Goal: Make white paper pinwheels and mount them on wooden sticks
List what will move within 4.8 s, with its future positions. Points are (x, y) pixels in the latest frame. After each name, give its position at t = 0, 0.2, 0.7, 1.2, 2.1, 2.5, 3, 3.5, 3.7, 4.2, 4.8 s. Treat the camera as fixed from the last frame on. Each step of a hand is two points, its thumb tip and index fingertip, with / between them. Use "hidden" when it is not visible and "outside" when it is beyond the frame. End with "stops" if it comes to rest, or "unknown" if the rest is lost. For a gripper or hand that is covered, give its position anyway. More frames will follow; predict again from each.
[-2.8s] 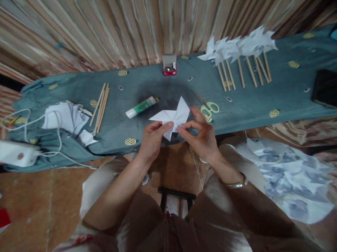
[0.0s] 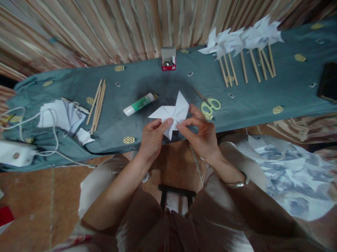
white paper pinwheel: (174, 117) (174, 117) (174, 117) (176, 119) (182, 120) (179, 124) (177, 128) (179, 128) (178, 129) stops
left hand: (177, 119)/(173, 122) (176, 119)/(173, 122) (177, 119)/(175, 122) (179, 121)/(176, 123) (166, 118)/(160, 110) (171, 128)/(175, 125) (170, 131)/(175, 129) (169, 131)/(174, 131) (171, 131)/(174, 133) (172, 130)/(171, 133) (173, 130)/(171, 134)
right hand: (179, 126)/(180, 129) (179, 125)/(180, 129) (178, 125)/(180, 129) (180, 123)/(184, 116) (182, 122)/(181, 118) (178, 127)/(176, 123) (176, 132)/(177, 128) (177, 132)/(177, 128) (175, 133)/(177, 128) stops

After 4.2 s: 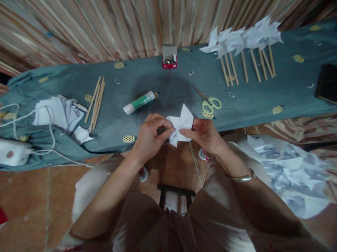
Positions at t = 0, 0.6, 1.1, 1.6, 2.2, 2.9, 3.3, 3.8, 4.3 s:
left hand: (174, 129)/(172, 132) (174, 128)/(172, 132) (173, 129)/(172, 133) (177, 131)/(175, 134) (167, 133)/(175, 129) (173, 133)/(173, 136) stops

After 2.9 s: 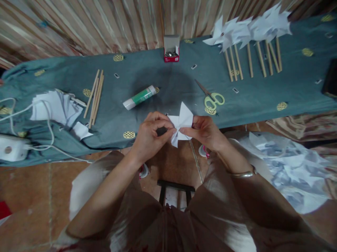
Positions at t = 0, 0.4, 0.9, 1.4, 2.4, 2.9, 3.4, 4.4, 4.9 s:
white paper pinwheel: (178, 127) (178, 128) (178, 128) (178, 128) (179, 129) (180, 118) (175, 110) (154, 115) (98, 101)
left hand: (175, 129)/(174, 132) (177, 130)/(174, 134) (175, 130)/(173, 134) (177, 128)/(173, 134) (177, 129)/(174, 133) (178, 119)/(160, 94) (177, 113)/(175, 111) (156, 114)/(157, 120) (100, 102)/(103, 104)
right hand: (175, 132)/(176, 129) (175, 133)/(175, 129) (175, 133)/(175, 129) (176, 133)/(175, 127) (175, 132)/(178, 127) (178, 119)/(181, 116) (171, 109)/(177, 108) (169, 109)/(167, 107) (162, 91)/(165, 97)

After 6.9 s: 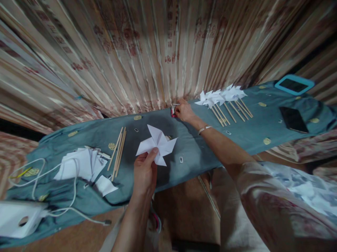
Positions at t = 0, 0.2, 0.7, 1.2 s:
left hand: (161, 148)/(156, 146) (162, 147)/(157, 146) (165, 146)/(160, 145) (165, 145)/(162, 145)

